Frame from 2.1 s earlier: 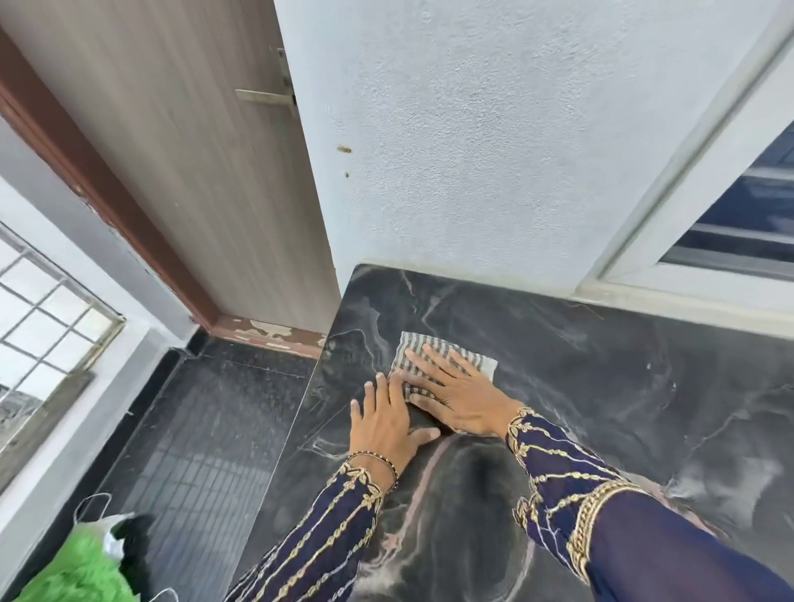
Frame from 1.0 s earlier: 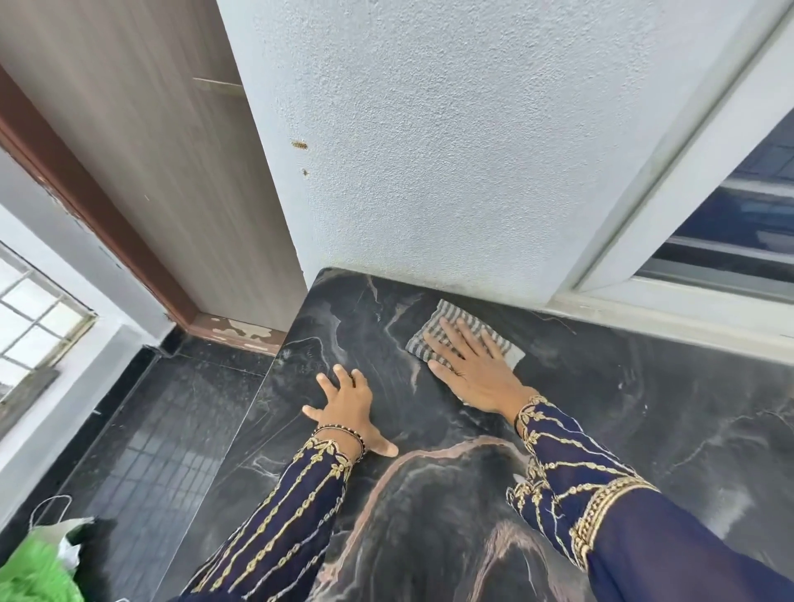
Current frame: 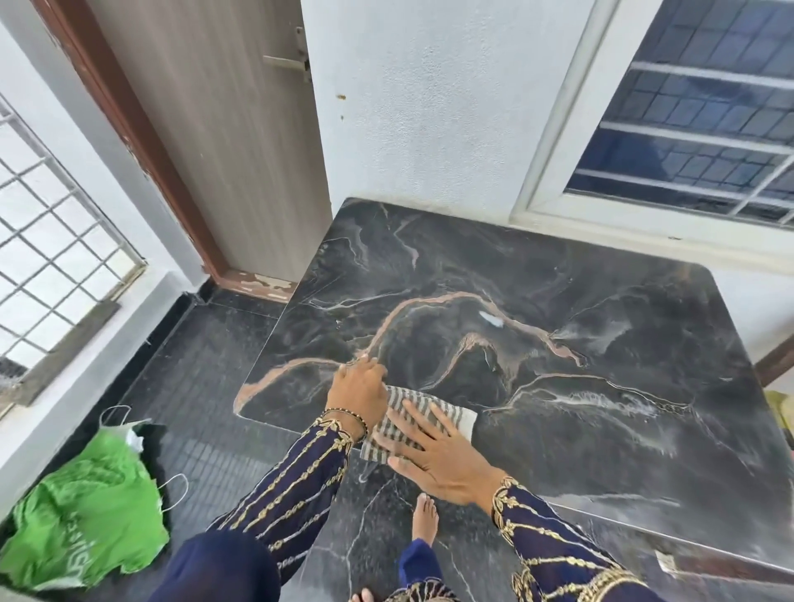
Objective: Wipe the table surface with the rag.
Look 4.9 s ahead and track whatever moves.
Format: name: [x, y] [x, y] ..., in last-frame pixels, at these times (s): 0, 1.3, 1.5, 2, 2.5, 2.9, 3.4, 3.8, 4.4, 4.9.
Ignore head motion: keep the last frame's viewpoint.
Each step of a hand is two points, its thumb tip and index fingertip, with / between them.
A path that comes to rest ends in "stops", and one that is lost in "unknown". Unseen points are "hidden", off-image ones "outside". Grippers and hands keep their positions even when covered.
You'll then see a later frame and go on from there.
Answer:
striped checked rag: [419, 428] [460, 232] [454, 230] [509, 240] [506, 270] [491, 354] [517, 453] [539, 392] [543, 262] [569, 244]
left hand: [376, 383]/[385, 374] [453, 304]/[414, 261] [453, 304]/[413, 260] [454, 304]/[414, 261] [454, 300]/[423, 263] [441, 341]/[434, 324] [469, 389]/[460, 376] [508, 367]/[496, 357] [544, 318]/[503, 264] [539, 320]/[500, 269]
right hand: [396, 458]/[376, 430] [446, 239]/[431, 231] [438, 234]/[428, 222] [494, 242]/[484, 228] [486, 280]/[478, 260] [470, 372]/[457, 346] [498, 476]/[476, 445] [520, 405]/[501, 382] [531, 266]/[513, 254] [555, 247]/[542, 232]

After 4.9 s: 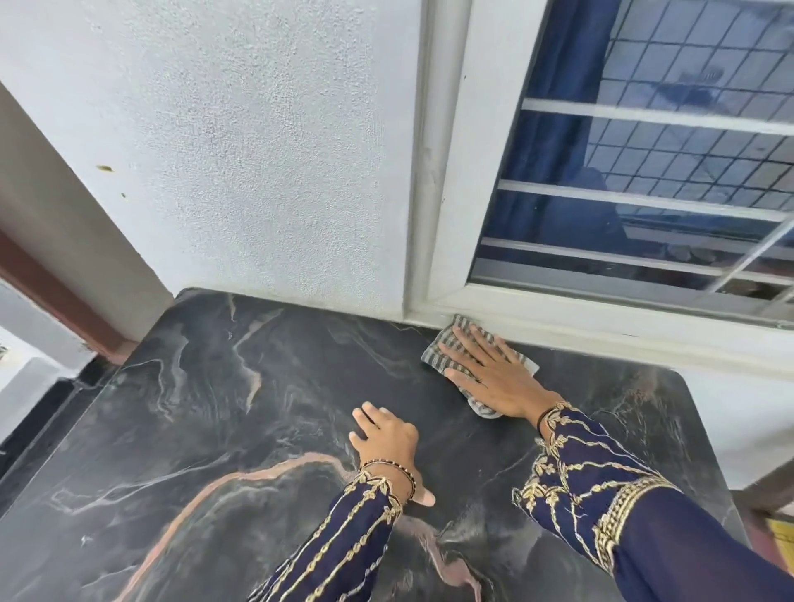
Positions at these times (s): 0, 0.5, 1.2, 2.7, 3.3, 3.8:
striped checked rag: [478, 361] [501, 411] outside [570, 426] [607, 385] [669, 412]
left hand: [427, 503]/[376, 406] [431, 503]/[381, 405] outside [549, 526]/[495, 411] [547, 530]/[491, 413] [544, 531]/[490, 414]
right hand: [454, 372]/[443, 338] [471, 427]/[462, 387] outside [548, 440]/[521, 403] [587, 394]/[564, 360] [657, 420]/[636, 383]

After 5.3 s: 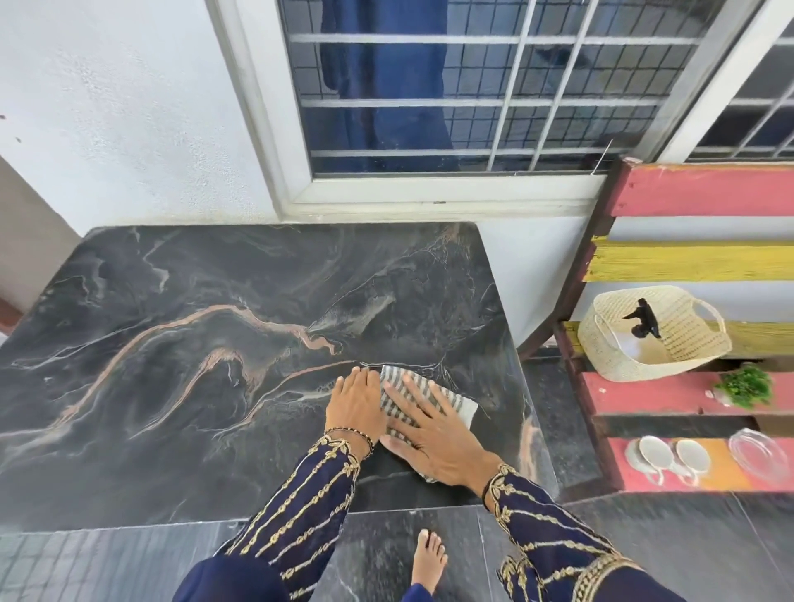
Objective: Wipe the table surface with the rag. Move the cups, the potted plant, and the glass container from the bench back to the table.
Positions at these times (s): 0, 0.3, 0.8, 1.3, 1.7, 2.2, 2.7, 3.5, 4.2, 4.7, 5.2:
striped checked rag: [428, 410] [428, 460] [504, 449] [479, 367] [477, 315] [579, 344] [687, 321] [652, 348] stops
white cup: [653, 454] [653, 454] [653, 454] [653, 454] [653, 454] [653, 454] [653, 454] [653, 454] [648, 453] [611, 392] [435, 339]
white cup: [691, 457] [691, 457] [691, 457] [691, 457] [691, 457] [691, 457] [691, 457] [691, 457] [677, 459] [657, 401] [479, 357]
left hand: [376, 398]/[377, 379] [378, 431]/[380, 412] [423, 419]/[422, 404] [433, 363]/[436, 352] [457, 326]/[458, 305] [560, 323]/[559, 308] [605, 342]/[605, 342] [634, 392]/[633, 393] [640, 441]/[637, 434] [600, 383]/[601, 378] [419, 336]/[420, 331]
right hand: [387, 436]/[377, 411] [393, 497]/[378, 464] [504, 475]/[483, 438] [470, 372]/[450, 350] [479, 311]/[461, 296] [593, 303]/[587, 302] [711, 292]/[718, 295] [707, 362]/[706, 356] [675, 476]/[670, 441] [647, 412]/[649, 384] [457, 361]/[468, 339]

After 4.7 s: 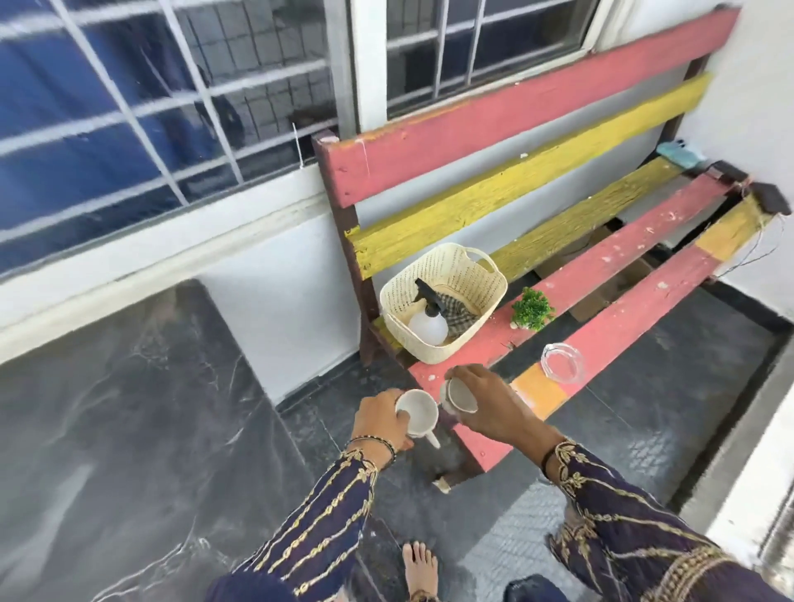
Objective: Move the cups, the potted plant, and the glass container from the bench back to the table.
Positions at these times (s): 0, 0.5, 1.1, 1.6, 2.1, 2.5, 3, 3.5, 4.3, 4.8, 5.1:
white cup: [417, 413] [93, 582] outside outside outside stops
white cup: [460, 396] [179, 565] outside outside outside stops
small green potted plant: [531, 310] [531, 310] [531, 310] [531, 310] [531, 310] [531, 310] [531, 310] [532, 305] [516, 348] [369, 402] [90, 515]
clear glass container: [562, 364] [562, 364] [562, 364] [562, 364] [562, 364] [562, 364] [562, 364] [555, 359] [558, 363] [419, 434] [179, 565]
left hand: [400, 414]/[404, 400] outside/[59, 586] outside outside outside [107, 581]/[114, 568] [471, 357]/[465, 352] [523, 326]/[540, 311] [526, 349]/[517, 341] [353, 448]/[359, 424] outside/[6, 594]
right hand: [455, 416]/[447, 380] outside/[156, 539] outside outside outside [213, 584]/[247, 522] [526, 380]/[533, 361] [541, 373]/[553, 338] [544, 382]/[552, 336] [404, 482]/[400, 391] outside/[179, 485]

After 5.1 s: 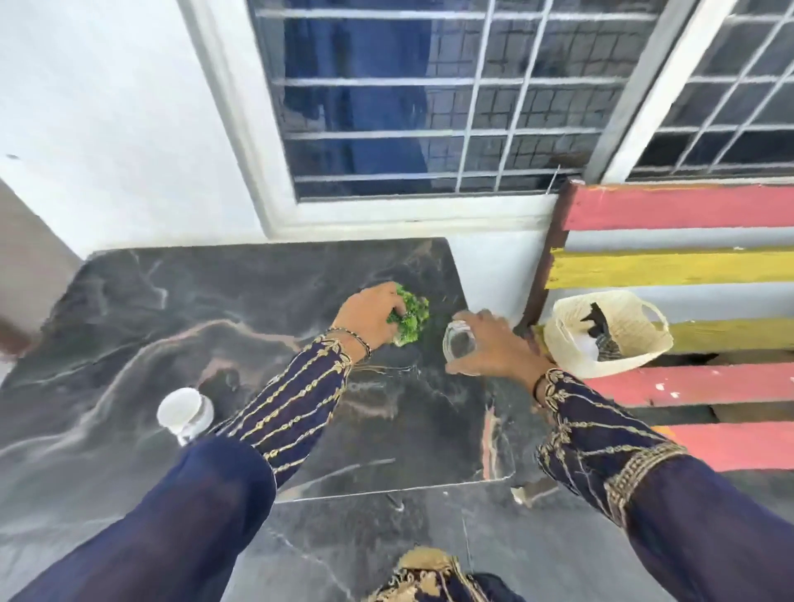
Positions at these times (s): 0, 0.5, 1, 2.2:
small green potted plant: [407, 315] [263, 288] [228, 264] [142, 253]
clear glass container: [463, 344] [350, 281] [353, 249] [337, 246]
left hand: [394, 326]/[402, 315] [252, 292]/[260, 285] [219, 266]/[227, 260] [124, 257]/[137, 249]
right hand: [445, 372]/[454, 321] [343, 308]/[354, 267] [348, 273]/[365, 241] [270, 289]/[290, 271]

